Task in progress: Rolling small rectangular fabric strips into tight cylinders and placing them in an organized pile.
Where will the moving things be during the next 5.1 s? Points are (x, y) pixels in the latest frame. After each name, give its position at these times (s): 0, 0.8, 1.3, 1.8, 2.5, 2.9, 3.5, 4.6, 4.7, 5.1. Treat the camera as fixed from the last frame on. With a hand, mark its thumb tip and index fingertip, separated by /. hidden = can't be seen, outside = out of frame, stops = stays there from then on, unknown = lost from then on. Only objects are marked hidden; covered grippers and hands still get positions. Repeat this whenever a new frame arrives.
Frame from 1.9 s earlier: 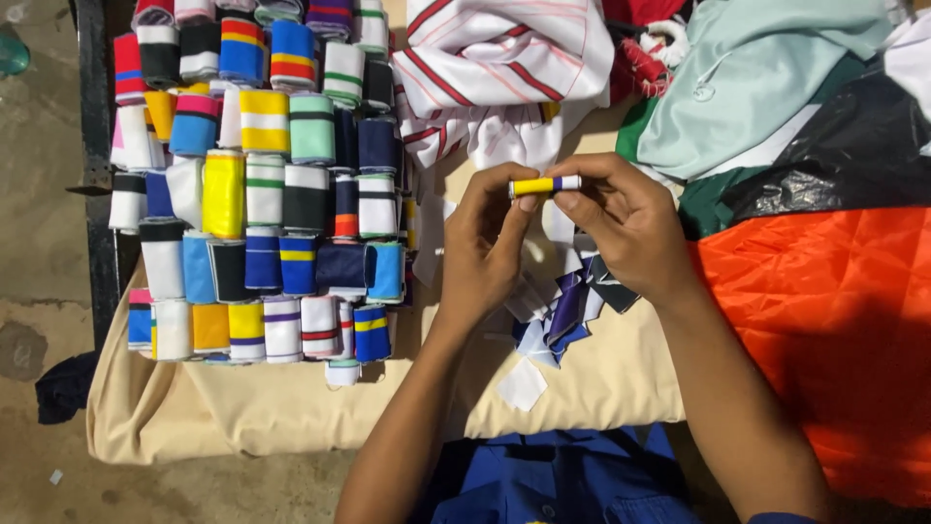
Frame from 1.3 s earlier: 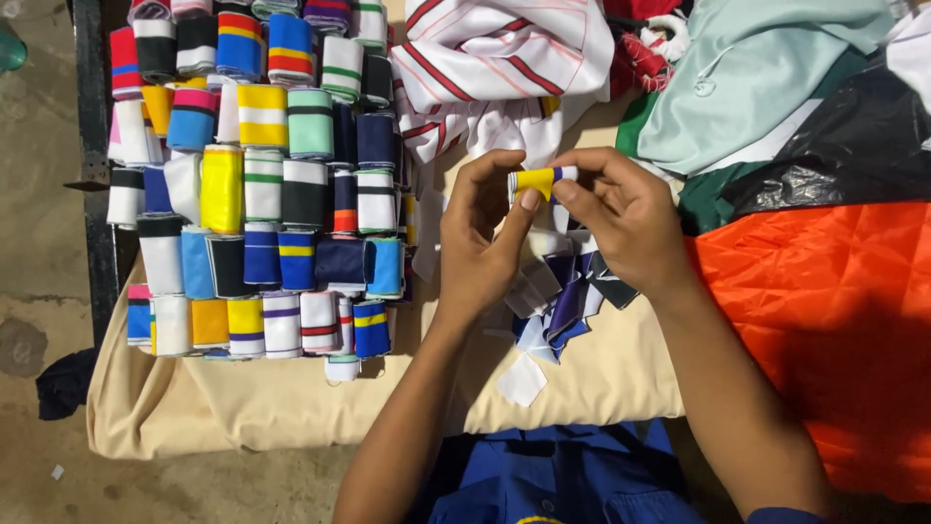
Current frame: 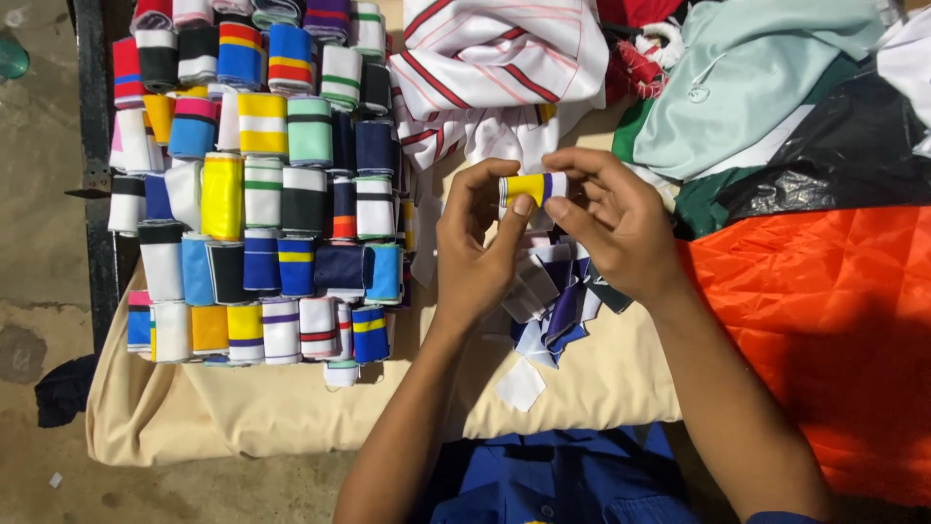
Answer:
yellow, purple and white striped fabric roll: (532, 188) (534, 182) (529, 191) (534, 184) (540, 194) (542, 186) (541, 182) (205, 349) (192, 353) (196, 348)
left hand: (524, 198)/(509, 163) (526, 192)/(522, 169) (528, 196)/(514, 161) (534, 193)/(528, 176) (514, 193)/(515, 163) (534, 196)/(516, 161) (534, 192)/(532, 171) (207, 422)/(195, 411) (197, 412)/(171, 405) (197, 391)/(172, 364)
right hand: (555, 201)/(548, 160) (555, 189)/(547, 168) (559, 202)/(545, 171) (556, 186)/(550, 167) (558, 193)/(549, 172) (559, 189)/(547, 159) (555, 189)/(548, 152) (196, 336)/(184, 344) (171, 337)/(155, 347) (178, 340)/(165, 341)

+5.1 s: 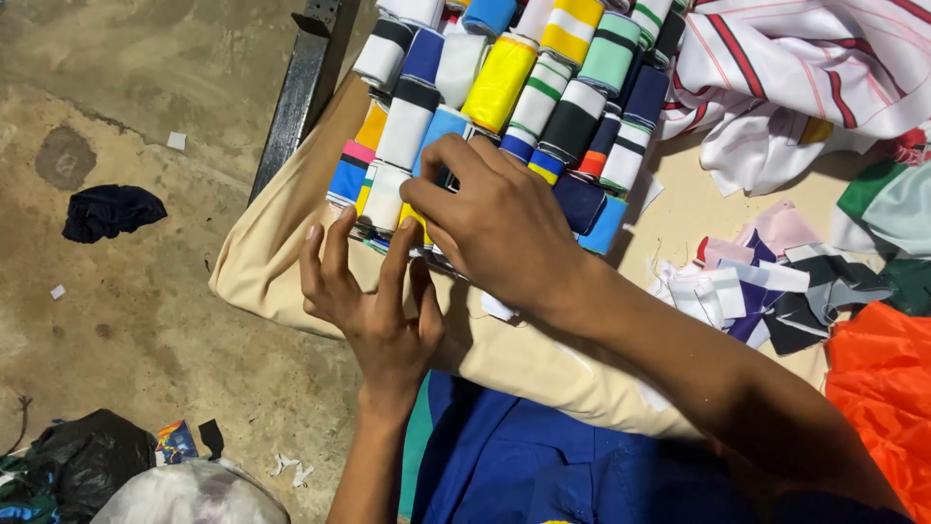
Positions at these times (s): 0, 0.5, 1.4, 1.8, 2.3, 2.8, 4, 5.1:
purple fabric strip with white backing: (754, 288) (754, 288) (879, 289) outside outside outside (881, 296) (836, 244)
left hand: (407, 264)/(411, 227) (477, 315)/(484, 283) (742, 281)/(764, 269) (870, 354)/(860, 342) outside/(890, 360) (882, 276)/(906, 256) (907, 329)/(929, 273) (855, 261)/(853, 222)
right hand: (419, 207)/(423, 201) (617, 228)/(607, 209) (909, 276)/(892, 268) outside outside outside (893, 312)/(910, 272) (842, 230)/(846, 223)

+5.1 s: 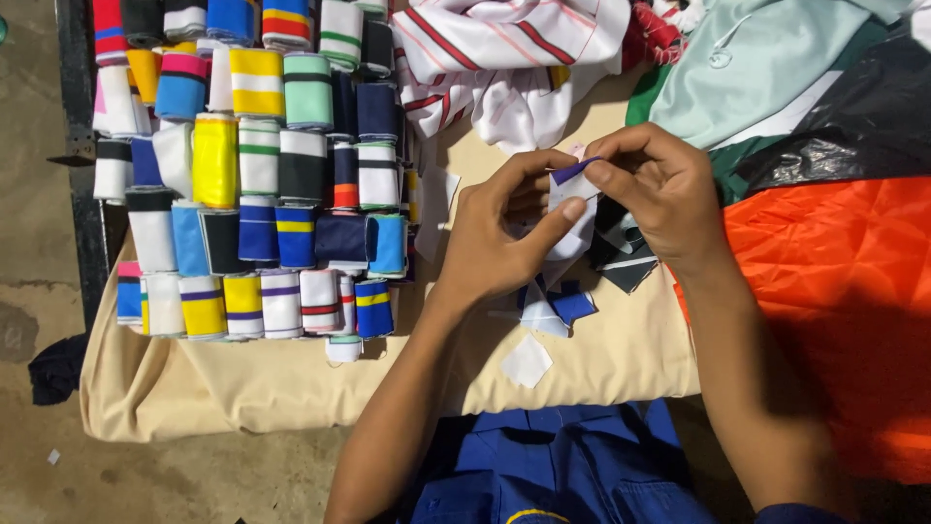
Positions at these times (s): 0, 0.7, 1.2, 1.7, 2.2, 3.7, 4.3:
purple fabric strip with white backing: (573, 186) (577, 169) (575, 185) (573, 167) (571, 185) (618, 132) (571, 170)
left hand: (578, 202)/(568, 164) (562, 179)/(560, 168) (543, 172)/(562, 168) (557, 179)/(534, 133) (533, 170)/(556, 161) (588, 198)/(563, 171) (535, 156)/(560, 138)
right hand: (591, 165)/(597, 154) (581, 177)/(587, 153) (593, 179)/(590, 170) (579, 179)/(578, 157) (599, 174)/(590, 162) (622, 140)/(633, 125) (603, 170)/(593, 149)

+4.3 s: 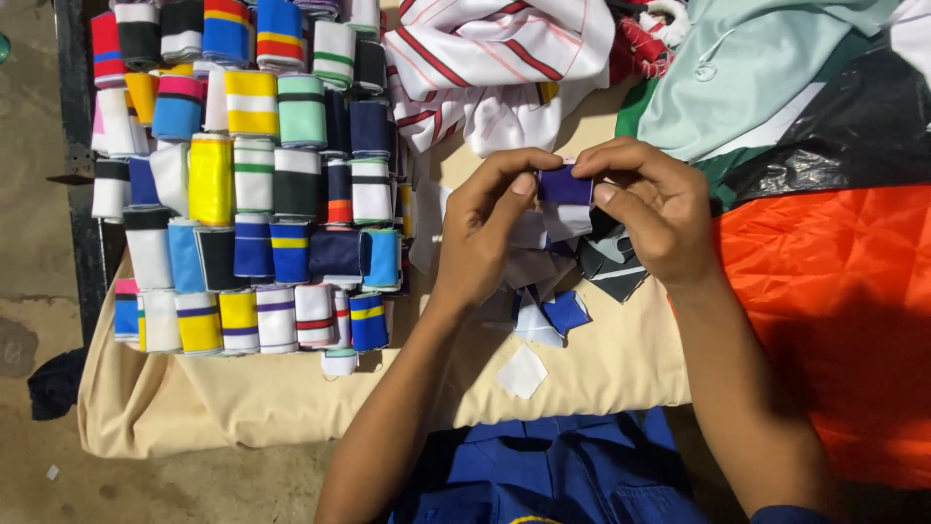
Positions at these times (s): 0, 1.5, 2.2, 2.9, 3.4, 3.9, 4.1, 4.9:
purple fabric strip with white backing: (564, 186) (561, 172) (569, 181) (555, 182) (552, 169) (557, 191) (555, 187) (562, 184)
left hand: (528, 173)/(552, 156) (555, 183)/(538, 141) (540, 184)/(553, 167) (542, 183)/(537, 167) (541, 183)/(535, 162) (515, 182)/(536, 175) (541, 188)/(541, 167) (526, 175)/(546, 155)
right hand: (596, 185)/(585, 165) (564, 172)/(555, 154) (580, 180)/(576, 162) (576, 173)/(571, 160) (571, 180)/(564, 163) (585, 180)/(577, 172) (595, 184)/(573, 153) (582, 180)/(575, 166)

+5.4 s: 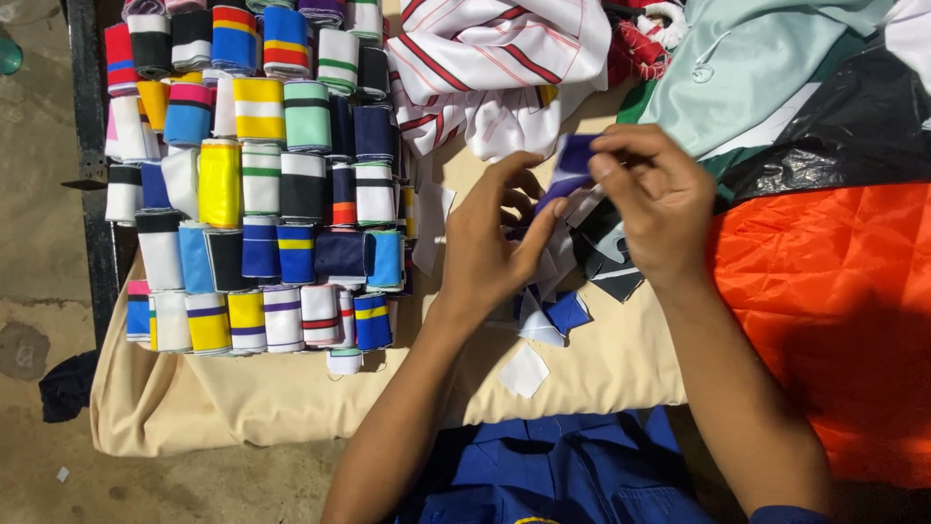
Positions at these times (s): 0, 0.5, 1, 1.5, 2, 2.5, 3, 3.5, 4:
purple fabric strip with white backing: (575, 162) (616, 144) (650, 130) (586, 169) (562, 178) (563, 186) (553, 183) (556, 196) (555, 186)
left hand: (562, 200)/(536, 155) (612, 265)/(622, 258) (576, 249)/(576, 247) (583, 234)/(572, 216) (545, 193)/(541, 172) (549, 197)/(547, 167) (540, 188)/(541, 167) (515, 187)/(543, 177) (546, 192)/(543, 172)
right hand: (599, 157)/(599, 144) (638, 130)/(651, 129) (676, 117)/(695, 112) (602, 167)/(614, 152) (571, 192)/(570, 169) (582, 194)/(569, 149) (564, 195)/(564, 170) (583, 190)/(572, 170) (568, 187)/(564, 166)

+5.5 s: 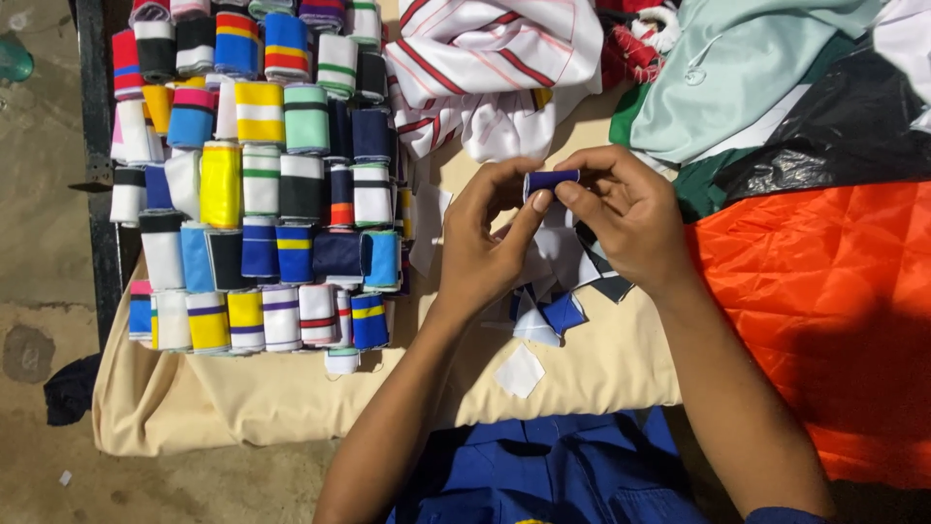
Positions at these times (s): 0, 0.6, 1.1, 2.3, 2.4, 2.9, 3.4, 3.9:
right hand: (566, 185)/(563, 158) (558, 195)/(558, 167) (577, 198)/(561, 179) (563, 185)/(559, 167) (565, 185)/(560, 167) (561, 205)/(553, 160) (557, 189)/(553, 171) (562, 188)/(560, 166)

